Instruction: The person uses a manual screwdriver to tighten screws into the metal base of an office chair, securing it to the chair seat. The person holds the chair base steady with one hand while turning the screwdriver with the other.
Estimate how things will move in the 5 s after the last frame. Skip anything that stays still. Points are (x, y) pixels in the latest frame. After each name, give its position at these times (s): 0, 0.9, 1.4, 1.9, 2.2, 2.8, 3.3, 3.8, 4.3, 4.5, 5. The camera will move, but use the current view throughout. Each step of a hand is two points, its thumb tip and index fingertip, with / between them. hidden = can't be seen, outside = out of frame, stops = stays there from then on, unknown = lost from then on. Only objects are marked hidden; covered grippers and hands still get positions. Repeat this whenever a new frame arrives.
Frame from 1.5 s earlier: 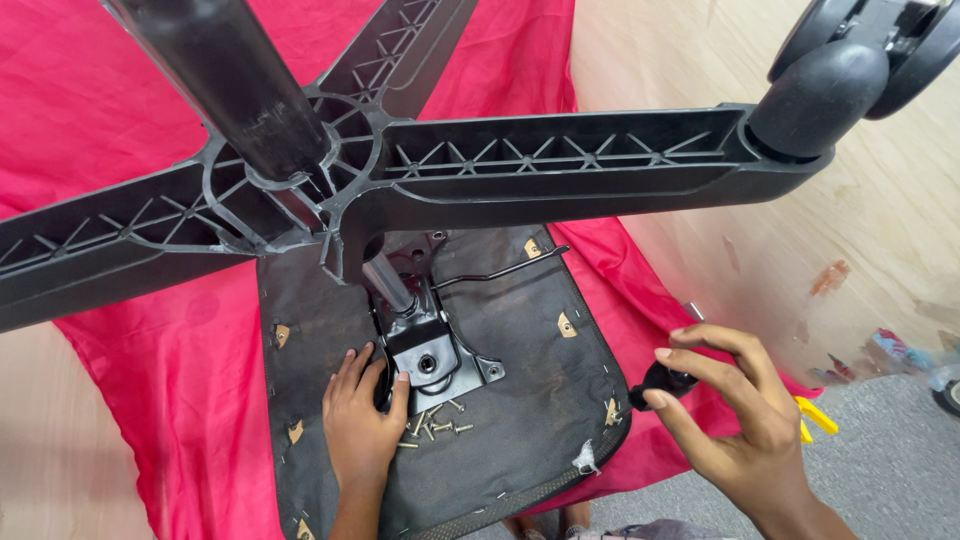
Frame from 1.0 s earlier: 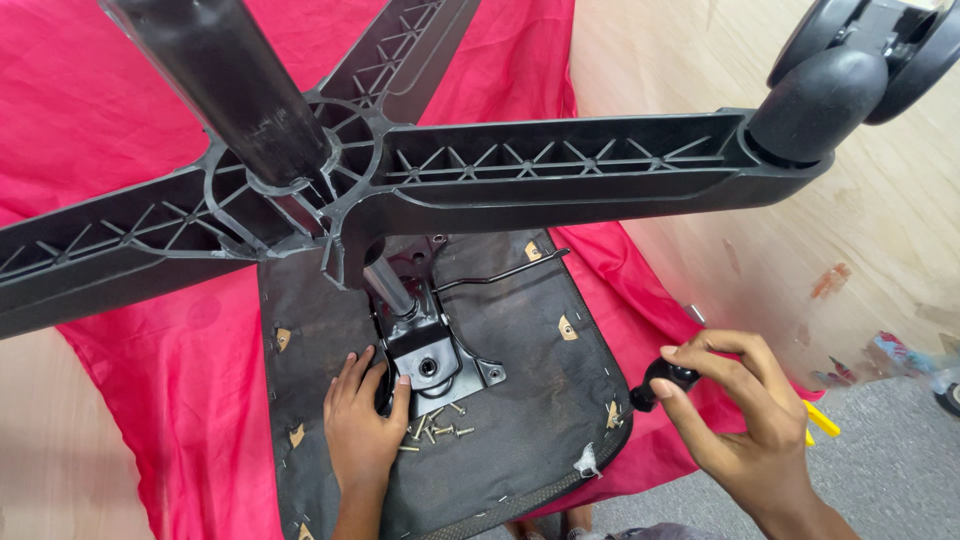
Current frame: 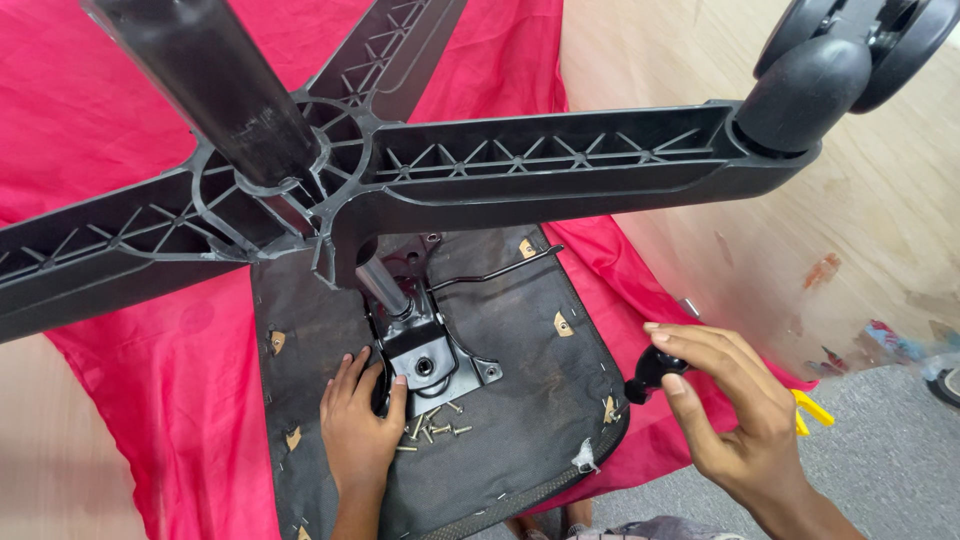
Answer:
black-handled screwdriver: (650, 375) (652, 374) (653, 380) (651, 382) (648, 376) (645, 378) (658, 380) (661, 380) (667, 381) stops
left hand: (398, 378)/(379, 363) (397, 378)/(379, 363) (398, 377)/(379, 364) (397, 379)/(378, 363) (340, 370)/(333, 370) (621, 431)/(613, 387) (630, 438)/(614, 417) (625, 442)/(614, 413) (630, 444)/(616, 415) stops
right hand: (660, 383)/(670, 339) (656, 383)/(665, 341) (650, 384)/(661, 347) (656, 383)/(658, 348) (669, 370)/(652, 344) (664, 370)/(647, 344) (677, 364)/(666, 344) (684, 363)/(674, 343) (691, 361)/(684, 343) stops

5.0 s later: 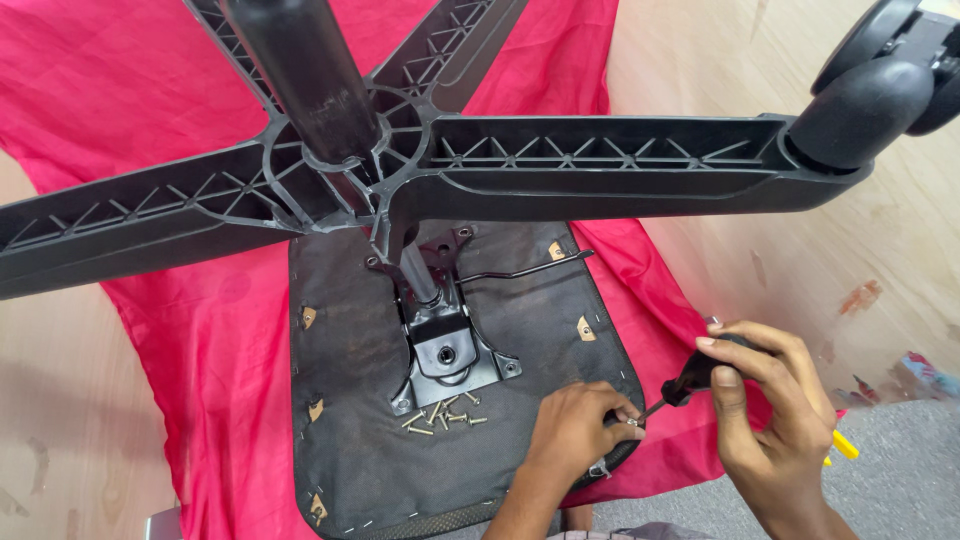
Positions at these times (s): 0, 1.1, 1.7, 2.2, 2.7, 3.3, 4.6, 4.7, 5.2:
black-handled screwdriver: (690, 378) (679, 388) (680, 393) (673, 398) (673, 397) (669, 391) (670, 392) (671, 386) (677, 387)
right hand: (716, 360)/(711, 339) (700, 378)/(698, 359) (699, 386)/(697, 361) (684, 403)/(690, 368) (672, 409)/(683, 367) (689, 398)/(690, 359) (665, 398)/(674, 356) (679, 395)/(688, 344) (683, 405)/(689, 355)

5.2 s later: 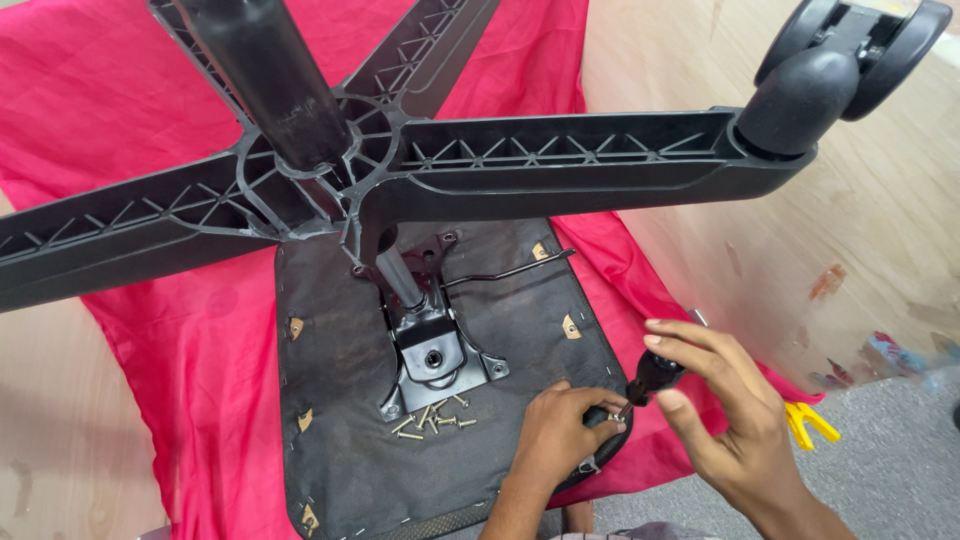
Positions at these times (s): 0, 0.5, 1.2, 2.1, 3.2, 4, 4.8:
right hand: (659, 395)/(661, 345) (649, 380)/(662, 338) (648, 389)/(672, 340) (657, 375)/(679, 322) (662, 375)/(691, 326) (677, 378)/(692, 332) (676, 380)/(684, 334)

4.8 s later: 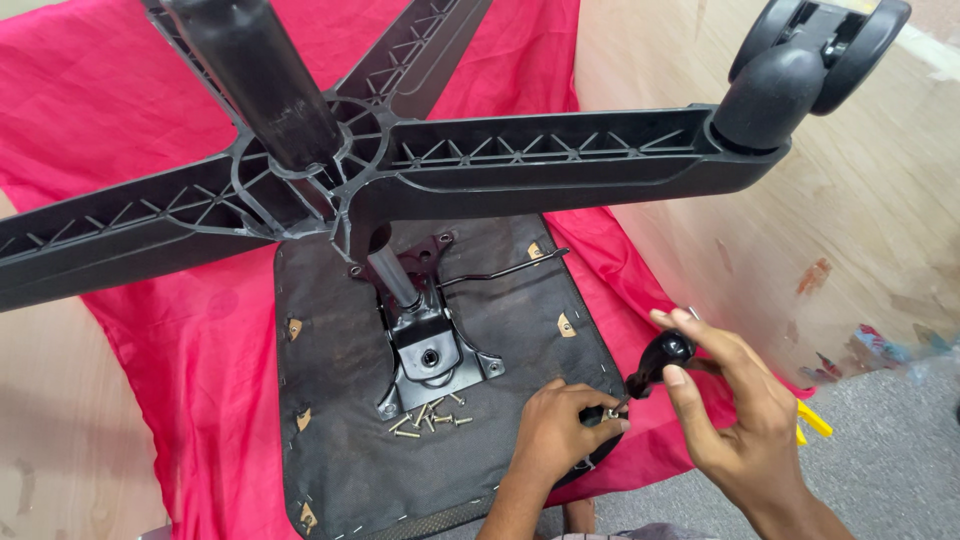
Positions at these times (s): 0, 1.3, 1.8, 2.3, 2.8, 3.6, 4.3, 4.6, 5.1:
right hand: (666, 372)/(672, 326) (646, 383)/(664, 342) (646, 381)/(658, 337) (657, 375)/(664, 335) (646, 388)/(657, 342) (646, 376)/(659, 335) (646, 388)/(668, 337) (664, 379)/(663, 339) (647, 378)/(665, 337)

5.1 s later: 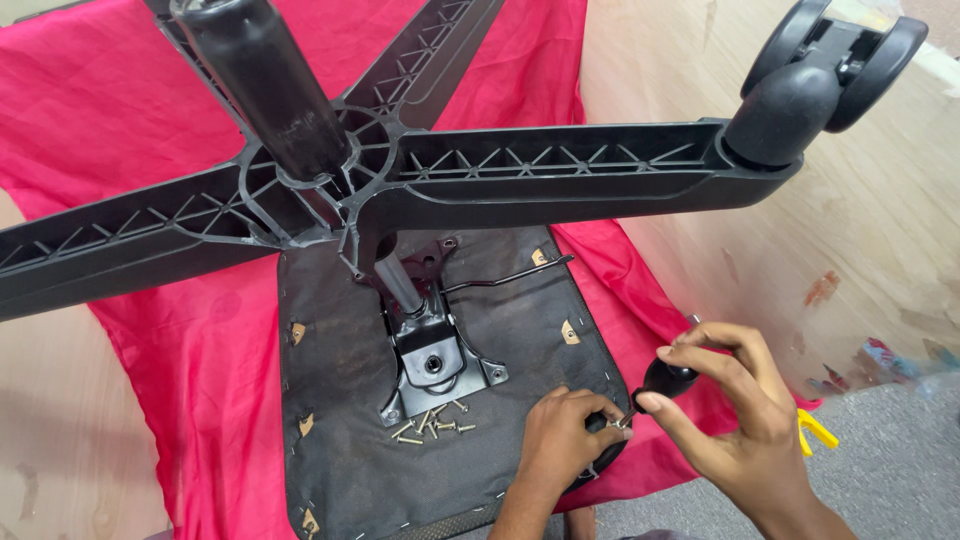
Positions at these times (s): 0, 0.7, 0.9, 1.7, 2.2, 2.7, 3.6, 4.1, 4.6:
black-handled screwdriver: (660, 382) (663, 380) (685, 376) (617, 372) (555, 342) (516, 345) (511, 337) stops
small metal screw: (621, 423) (622, 419) (610, 412) (476, 412) stops
left hand: (626, 438)/(615, 419) (628, 432)/(618, 410) (624, 417)/(604, 406) (497, 424)/(493, 404) (498, 422)/(455, 377) (499, 420)/(450, 375) (455, 420)/(445, 377) (451, 426)/(448, 407) (412, 442)/(398, 433)
right hand: (651, 387)/(670, 346) (678, 385)/(680, 344) (710, 369)/(724, 330) (619, 372)/(627, 327) (531, 346)/(516, 321) (479, 370)/(491, 342) (490, 370)/(489, 353) stops

